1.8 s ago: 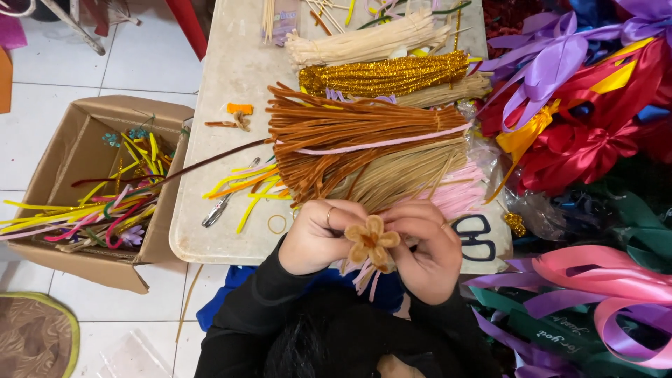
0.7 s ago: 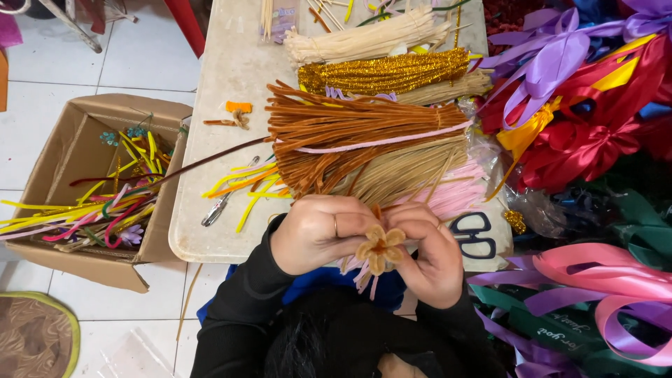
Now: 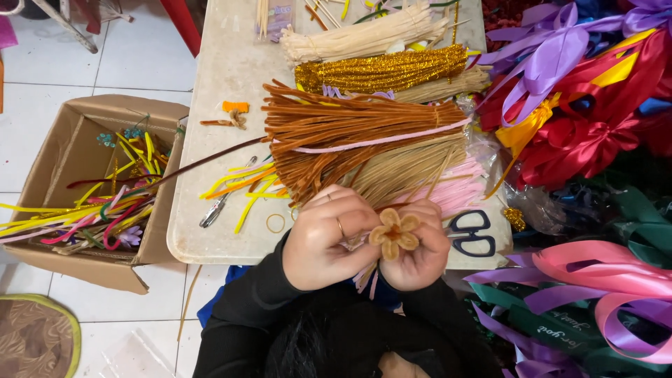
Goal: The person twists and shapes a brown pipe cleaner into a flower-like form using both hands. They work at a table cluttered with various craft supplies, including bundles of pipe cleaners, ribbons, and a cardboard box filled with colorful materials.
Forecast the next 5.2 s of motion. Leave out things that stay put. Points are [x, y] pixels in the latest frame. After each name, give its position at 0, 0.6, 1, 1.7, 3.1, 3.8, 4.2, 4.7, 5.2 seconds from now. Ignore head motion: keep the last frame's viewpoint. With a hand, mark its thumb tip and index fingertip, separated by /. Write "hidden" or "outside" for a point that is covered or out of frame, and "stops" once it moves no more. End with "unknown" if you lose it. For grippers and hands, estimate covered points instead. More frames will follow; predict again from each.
tan pipe cleaner flower with brown stem: [394, 233] [391, 248] [395, 235] [382, 223] [351, 194] [359, 210] [358, 196] [350, 182] [349, 182]
left hand: [389, 234]/[385, 234] [384, 235]/[386, 235] [382, 227]/[385, 228] [380, 217]/[379, 216] [351, 190]/[354, 186] [359, 205]/[362, 199] [364, 195]/[361, 200] [361, 186]/[356, 190] [362, 184]/[356, 185]
right hand: [384, 237]/[395, 234] [395, 243]/[394, 232] [378, 229]/[389, 221] [384, 206]/[378, 213] [375, 189]/[372, 188] [377, 191]/[385, 185] [372, 192]/[378, 190] [384, 195]/[394, 195] [370, 194]/[376, 193]

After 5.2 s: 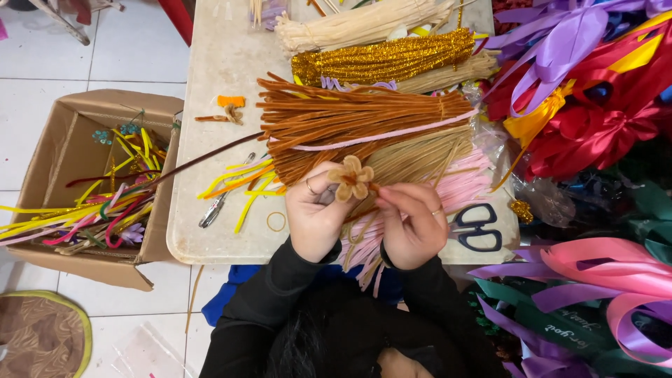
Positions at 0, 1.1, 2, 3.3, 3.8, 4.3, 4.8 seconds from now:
tan pipe cleaner flower with brown stem: [351, 180] [378, 227] [197, 132] [230, 128] [217, 138] stops
left hand: [365, 182]/[359, 184] [375, 222]/[381, 213] [189, 139]/[195, 126] [216, 124]/[224, 124] [196, 121]/[213, 110] [276, 190]/[286, 168] [184, 341]/[202, 316]
right hand: [373, 192]/[380, 191] [379, 217]/[379, 202] [461, 220]/[456, 218] [452, 217]/[446, 213] [451, 219]/[446, 214] [443, 205]/[431, 203] [388, 176]/[390, 173]

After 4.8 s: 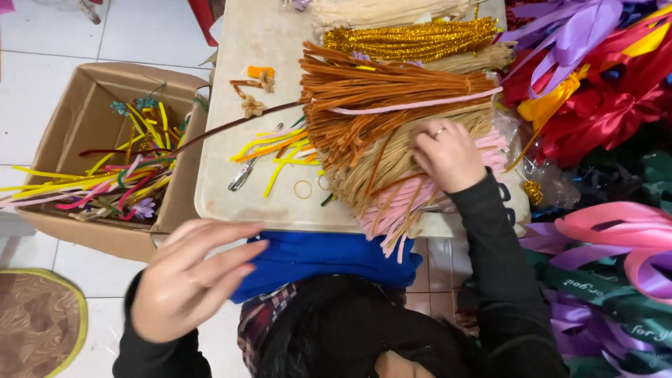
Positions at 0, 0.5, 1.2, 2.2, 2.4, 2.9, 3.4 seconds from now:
long tan pipe cleaner: hidden [411, 128] [448, 85] [488, 71] [490, 62] [481, 69] outside
long tan pipe cleaner: hidden hidden [416, 121] [351, 84] [415, 107] [410, 101] [405, 95]
left hand: [246, 268]/[264, 245] [349, 175]/[360, 136] [369, 102]/[374, 125] [452, 79]/[476, 64] [443, 75]/[464, 69] [410, 131]/[422, 75] [379, 37]/[384, 1]
right hand: [413, 150]/[416, 146] [402, 121]/[402, 110] [502, 111]/[486, 96] [547, 63]/[533, 71] [554, 30]/[549, 30] [583, 16]/[579, 14] [545, 51]/[553, 50]

